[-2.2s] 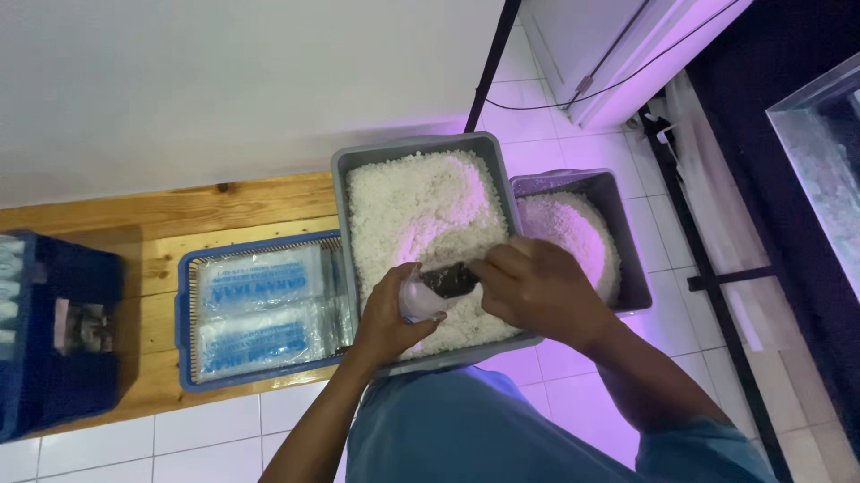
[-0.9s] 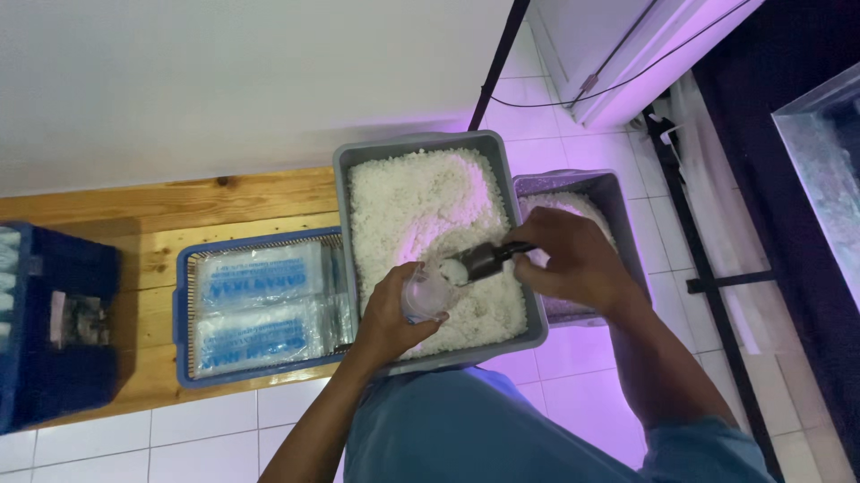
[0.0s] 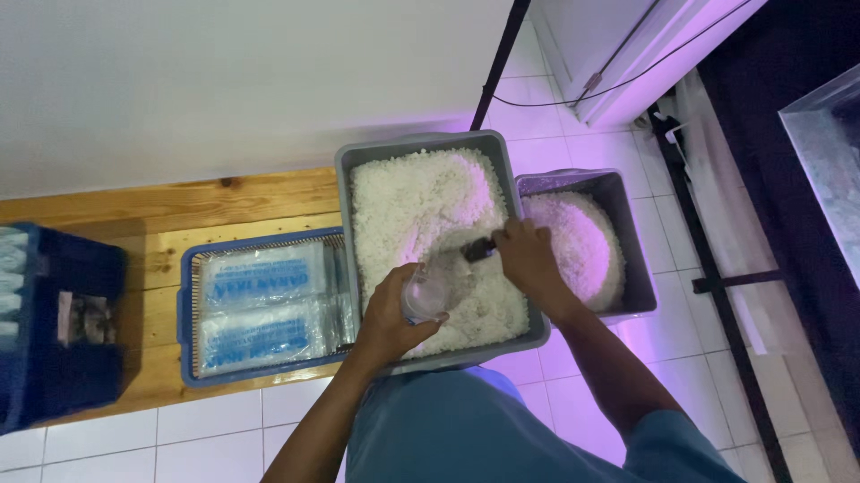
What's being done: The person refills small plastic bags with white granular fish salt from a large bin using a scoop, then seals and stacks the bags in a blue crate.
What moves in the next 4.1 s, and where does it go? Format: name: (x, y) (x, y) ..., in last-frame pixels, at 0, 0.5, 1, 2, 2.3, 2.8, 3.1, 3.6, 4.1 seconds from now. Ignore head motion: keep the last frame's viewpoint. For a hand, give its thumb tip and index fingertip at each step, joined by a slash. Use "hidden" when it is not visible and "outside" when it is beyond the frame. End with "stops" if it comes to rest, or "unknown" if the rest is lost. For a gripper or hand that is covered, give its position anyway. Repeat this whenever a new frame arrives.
small black scoop: (478, 250) (472, 272) (461, 276) (470, 287) (494, 266) (451, 285) (477, 258) (458, 282) (495, 256)
right hand: (506, 246)/(499, 240) (493, 272)/(492, 260) (491, 278)/(491, 260) (491, 284)/(488, 275) (516, 264)/(516, 252) (491, 286)/(471, 270) (519, 263)/(505, 240) (467, 275)/(472, 273) (519, 253)/(520, 242)

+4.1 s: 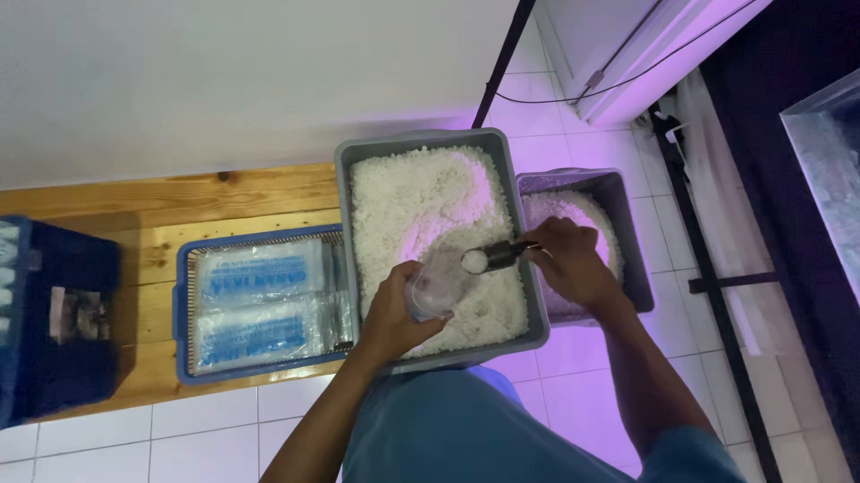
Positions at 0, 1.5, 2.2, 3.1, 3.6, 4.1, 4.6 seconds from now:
small black scoop: (497, 255) (486, 284) (454, 287) (464, 286) (461, 287) (504, 263) (451, 289)
right hand: (522, 253)/(523, 241) (507, 280)/(507, 274) (488, 286)/(474, 273) (473, 285)/(477, 278) (457, 286)/(463, 282) (528, 264)/(530, 251) (488, 294)/(471, 276)

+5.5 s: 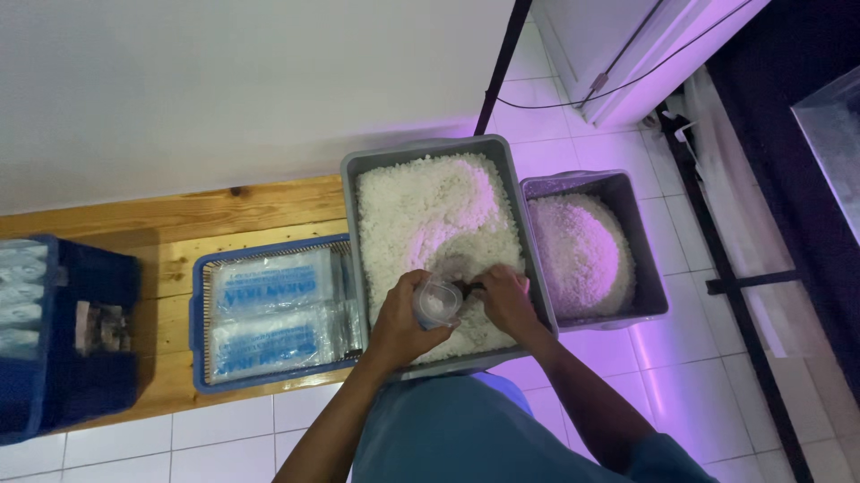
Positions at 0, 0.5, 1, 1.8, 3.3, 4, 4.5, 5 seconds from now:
small black scoop: (465, 288) (510, 267) (453, 299) hidden (520, 306) stops
clear salt bag with blue print: (437, 302) (441, 298) (428, 308) (422, 303) (461, 291) (447, 297) (441, 295) (435, 282)
left hand: (448, 327)/(424, 277) (449, 329)/(424, 281) (447, 330)/(424, 283) (449, 316)/(410, 273) (430, 296)/(429, 281) (421, 271)/(424, 258) (457, 316)/(447, 286) (452, 324)/(432, 276)
right hand: (469, 276)/(491, 263) (539, 265)/(536, 255) (484, 300)/(478, 285) (471, 328)/(473, 285) (459, 328)/(454, 315) (451, 331)/(446, 322) (441, 336)/(435, 323) (440, 338)/(437, 321)

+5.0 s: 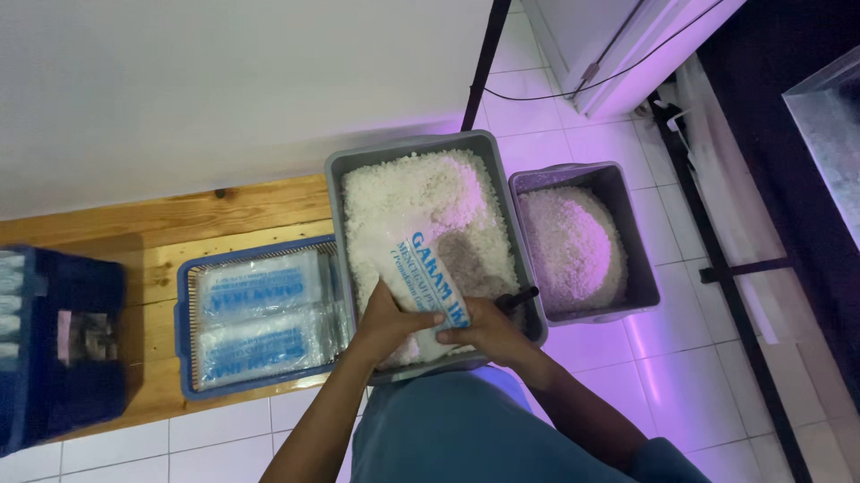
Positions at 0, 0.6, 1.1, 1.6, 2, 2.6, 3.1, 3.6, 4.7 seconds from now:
clear salt bag with blue print: (425, 279) (422, 308) (433, 309) (431, 302) (429, 306) (427, 304) (410, 307) (354, 336) (325, 341)
left hand: (443, 322)/(422, 273) (445, 327)/(436, 298) (452, 332)/(445, 311) (444, 318)/(428, 298) (455, 322)/(437, 299) (446, 316)/(434, 290) (435, 318)/(424, 294) (393, 332)/(384, 322) (368, 339)/(358, 316)
right hand: (431, 336)/(428, 319) (435, 340)/(429, 284) (439, 310)/(427, 292) (500, 219)/(480, 228) (429, 287)/(432, 288) (439, 288)/(450, 283) (415, 287)/(422, 284) (337, 320)/(345, 320) (313, 320)/(318, 330)

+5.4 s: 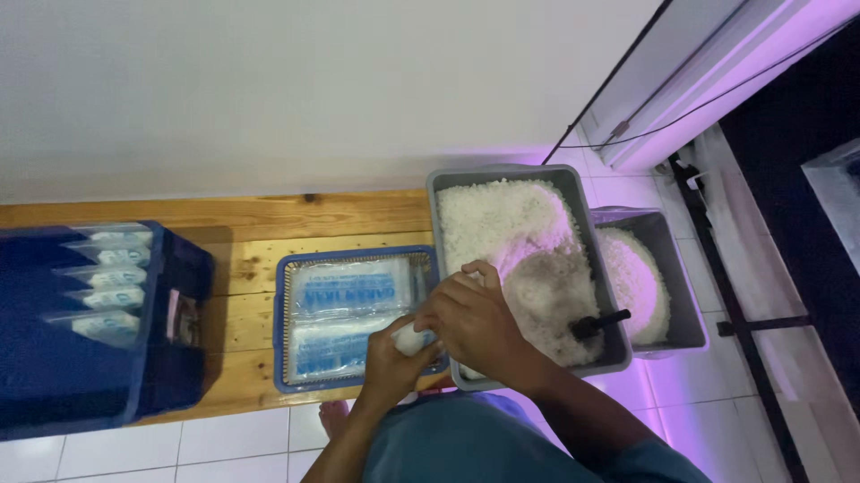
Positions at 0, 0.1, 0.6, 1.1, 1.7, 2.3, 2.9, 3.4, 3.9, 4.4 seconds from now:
clear salt bag with blue print: (413, 338) (390, 338) (268, 360) (233, 356) (73, 362) (105, 348) (134, 349) (107, 352) stops
left hand: (443, 344)/(435, 324) (419, 347)/(409, 320) (297, 372)/(289, 342) (260, 375)/(252, 349) (102, 383)/(98, 350) (116, 361)/(113, 334) (136, 357)/(129, 335) (89, 350)/(71, 328) (65, 398)/(77, 377) (266, 381)/(273, 374)
right hand: (419, 307)/(422, 322) (403, 312)/(398, 317) (250, 345)/(257, 347) (206, 344)/(230, 335) (65, 338)/(66, 339) (94, 332)/(114, 330) (140, 332)/(146, 329) (119, 324)/(133, 304) (137, 362)/(143, 362) (332, 356)/(341, 343)

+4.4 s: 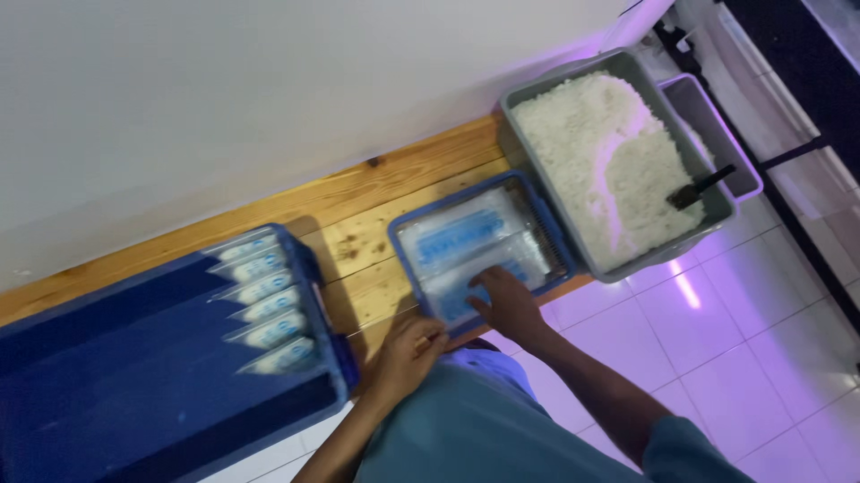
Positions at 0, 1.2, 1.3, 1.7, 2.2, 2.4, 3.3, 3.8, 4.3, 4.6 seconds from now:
small black scoop: (689, 195) (689, 195) (689, 195) (689, 195) (689, 195) (689, 195) (687, 199) (671, 199) (625, 222) (686, 166)
clear salt bag with blue print: (473, 288) (539, 265) (567, 255) (698, 210) (723, 205) (705, 213) (725, 180) (686, 187) (683, 190) (721, 172)
left hand: (443, 335)/(444, 328) (558, 295)/(535, 242) (588, 284)/(556, 220) (689, 242)/(669, 181) (716, 235)/(705, 176) (703, 250)/(709, 190) (717, 199)/(681, 154) (686, 200)/(639, 166) (684, 199)/(646, 175) (710, 188)/(681, 160)
right hand: (469, 300)/(471, 287) (553, 251)/(551, 234) (568, 246)/(566, 231) (673, 214)/(671, 201) (719, 201)/(709, 196) (714, 215)/(701, 207) (703, 193)/(697, 179) (705, 188)/(703, 181) (651, 216)/(642, 207) (723, 160)/(711, 147)

